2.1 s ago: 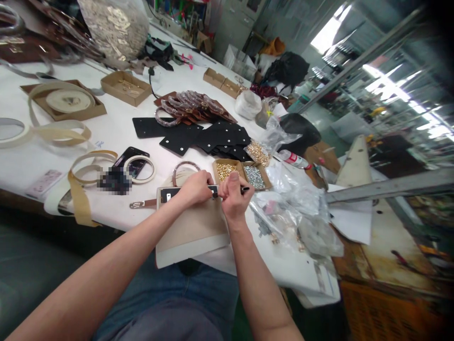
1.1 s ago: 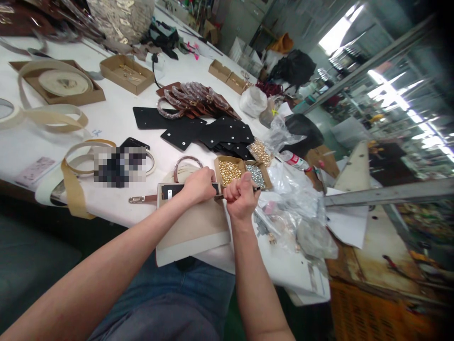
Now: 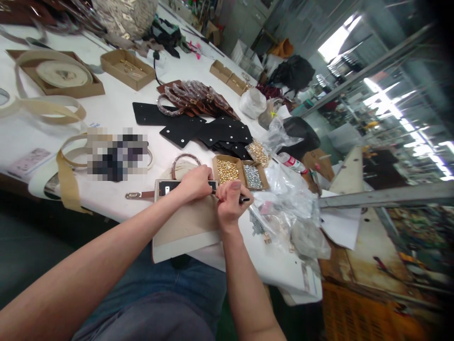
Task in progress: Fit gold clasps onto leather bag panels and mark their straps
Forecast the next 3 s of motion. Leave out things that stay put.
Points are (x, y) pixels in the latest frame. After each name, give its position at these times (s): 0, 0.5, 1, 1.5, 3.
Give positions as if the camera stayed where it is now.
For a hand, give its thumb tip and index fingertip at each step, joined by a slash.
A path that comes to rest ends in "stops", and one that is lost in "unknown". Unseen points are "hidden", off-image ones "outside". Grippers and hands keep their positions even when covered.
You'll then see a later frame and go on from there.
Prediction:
black metal hand tool: (232, 196) (233, 180) (220, 173) (228, 178) (241, 191)
left hand: (208, 188)/(211, 183) (206, 188)/(212, 184) (207, 186)/(213, 180) (206, 187)/(212, 180) (165, 181)/(162, 174)
right hand: (237, 179)/(228, 198) (237, 152)/(234, 176) (218, 129)/(225, 152) (224, 153)/(224, 177) (246, 164)/(237, 190)

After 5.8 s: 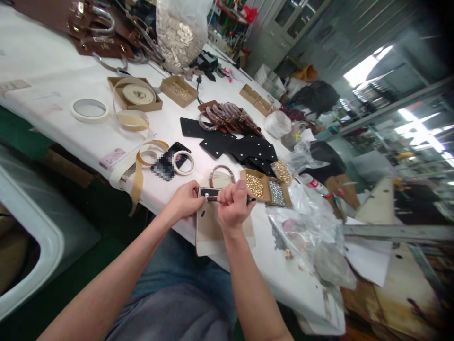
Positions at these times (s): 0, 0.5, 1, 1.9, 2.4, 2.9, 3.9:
beige bag panel with black trim, handle and straps: (221, 222) (221, 223) (221, 223) (221, 222) (219, 222) (222, 224) (239, 227)
black metal hand tool: (231, 199) (224, 194) (216, 183) (227, 196) (224, 197) (254, 222) (307, 264)
left hand: (203, 200)/(200, 196) (204, 199)/(201, 197) (202, 197)/(198, 196) (202, 196)/(197, 197) (203, 197)/(198, 196) (204, 198)/(198, 197) (183, 178)/(174, 180)
right hand: (243, 181)/(235, 202) (229, 171)/(226, 193) (214, 142)/(221, 161) (236, 173)/(229, 194) (228, 175)/(224, 197) unknown

